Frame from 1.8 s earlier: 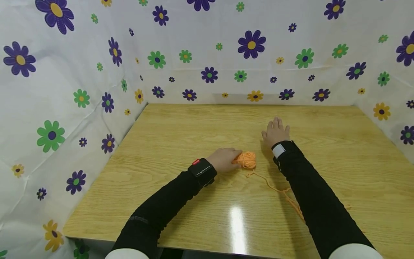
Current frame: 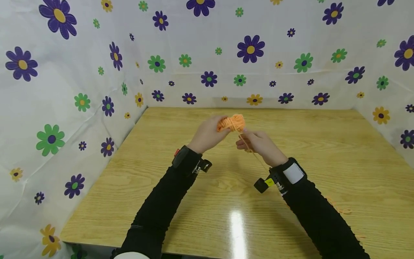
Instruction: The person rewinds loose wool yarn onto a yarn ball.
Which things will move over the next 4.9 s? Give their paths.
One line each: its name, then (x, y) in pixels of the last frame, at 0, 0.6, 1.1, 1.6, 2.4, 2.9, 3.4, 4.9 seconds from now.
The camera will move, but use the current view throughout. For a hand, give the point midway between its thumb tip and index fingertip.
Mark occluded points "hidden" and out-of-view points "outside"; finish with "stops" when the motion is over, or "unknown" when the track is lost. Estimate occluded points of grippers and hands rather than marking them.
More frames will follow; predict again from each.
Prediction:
orange yarn ball with loose strand: (232, 123) (226, 114) (221, 109) (218, 113) (231, 134) (232, 148) (231, 147) (226, 124)
left hand: (221, 123) (216, 114) (211, 110) (208, 113) (218, 127) (223, 140) (222, 140) (214, 117)
right hand: (231, 132) (222, 129) (211, 134) (213, 140) (221, 138) (230, 138) (234, 133) (219, 145)

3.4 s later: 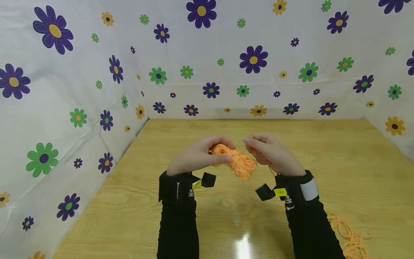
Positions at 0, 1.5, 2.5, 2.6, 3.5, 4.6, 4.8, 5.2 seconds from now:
orange yarn ball with loose strand: (235, 160) (230, 135) (239, 157) (238, 157) (232, 152) (237, 144) (239, 150) (239, 159)
left hand: (225, 152) (217, 128) (227, 146) (227, 146) (226, 144) (222, 133) (225, 138) (227, 147)
right hand: (238, 144) (222, 158) (234, 151) (235, 148) (231, 147) (225, 153) (234, 155) (236, 152)

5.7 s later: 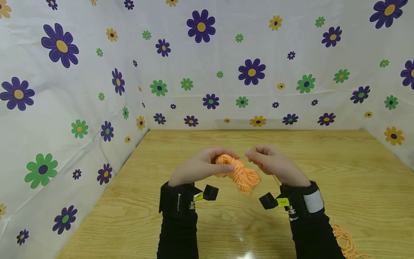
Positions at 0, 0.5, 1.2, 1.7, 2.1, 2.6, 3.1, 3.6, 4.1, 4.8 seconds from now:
orange yarn ball with loose strand: (239, 172) (236, 168) (229, 149) (228, 142) (232, 140) (237, 153) (242, 169) (241, 172) (237, 170) (232, 160)
left hand: (229, 161) (227, 160) (220, 143) (216, 136) (217, 135) (222, 142) (230, 157) (231, 162) (228, 160) (223, 152)
right hand: (239, 156) (239, 154) (224, 161) (220, 167) (220, 167) (229, 160) (237, 163) (241, 158) (243, 152) (238, 152)

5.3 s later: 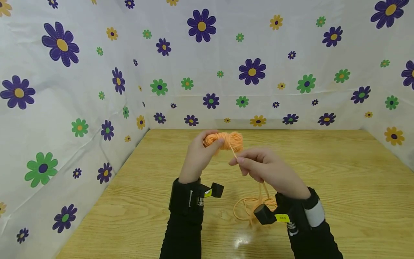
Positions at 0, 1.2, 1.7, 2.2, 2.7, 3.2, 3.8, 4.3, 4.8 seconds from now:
orange yarn ball with loose strand: (224, 141) (240, 159) (243, 170) (242, 169) (235, 163) (229, 155) (221, 139) (219, 133) (224, 134)
left hand: (214, 135) (226, 147) (232, 158) (232, 159) (227, 154) (221, 147) (209, 134) (205, 129) (208, 129)

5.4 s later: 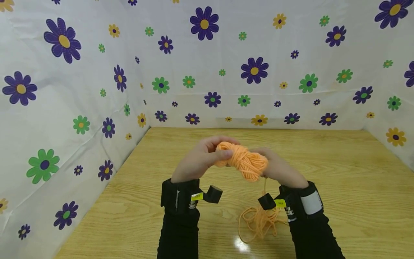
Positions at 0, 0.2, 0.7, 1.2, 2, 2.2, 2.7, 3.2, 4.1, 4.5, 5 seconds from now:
orange yarn ball with loose strand: (242, 159) (245, 164) (244, 164) (242, 162) (232, 142) (229, 137) (230, 136) (239, 153) (245, 169) (242, 164) (236, 155)
left hand: (229, 146) (231, 151) (233, 154) (232, 151) (219, 134) (215, 131) (214, 129) (222, 140) (233, 156) (232, 154) (226, 147)
right hand: (236, 161) (238, 155) (245, 149) (243, 149) (226, 167) (224, 169) (226, 168) (240, 160) (245, 153) stops

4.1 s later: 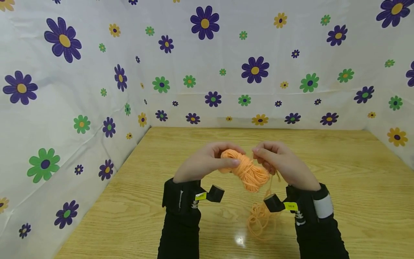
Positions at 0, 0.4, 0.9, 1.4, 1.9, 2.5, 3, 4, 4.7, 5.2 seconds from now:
orange yarn ball with loose strand: (245, 168) (243, 164) (236, 155) (231, 148) (220, 137) (201, 122) (208, 120) (238, 156) (242, 164) (236, 153)
left hand: (233, 155) (233, 154) (227, 146) (221, 141) (209, 131) (188, 121) (192, 120) (223, 144) (232, 154) (225, 143)
right hand: (246, 153) (246, 152) (247, 151) (247, 153) (246, 155) (241, 166) (238, 174) (244, 151) (251, 144) (245, 150)

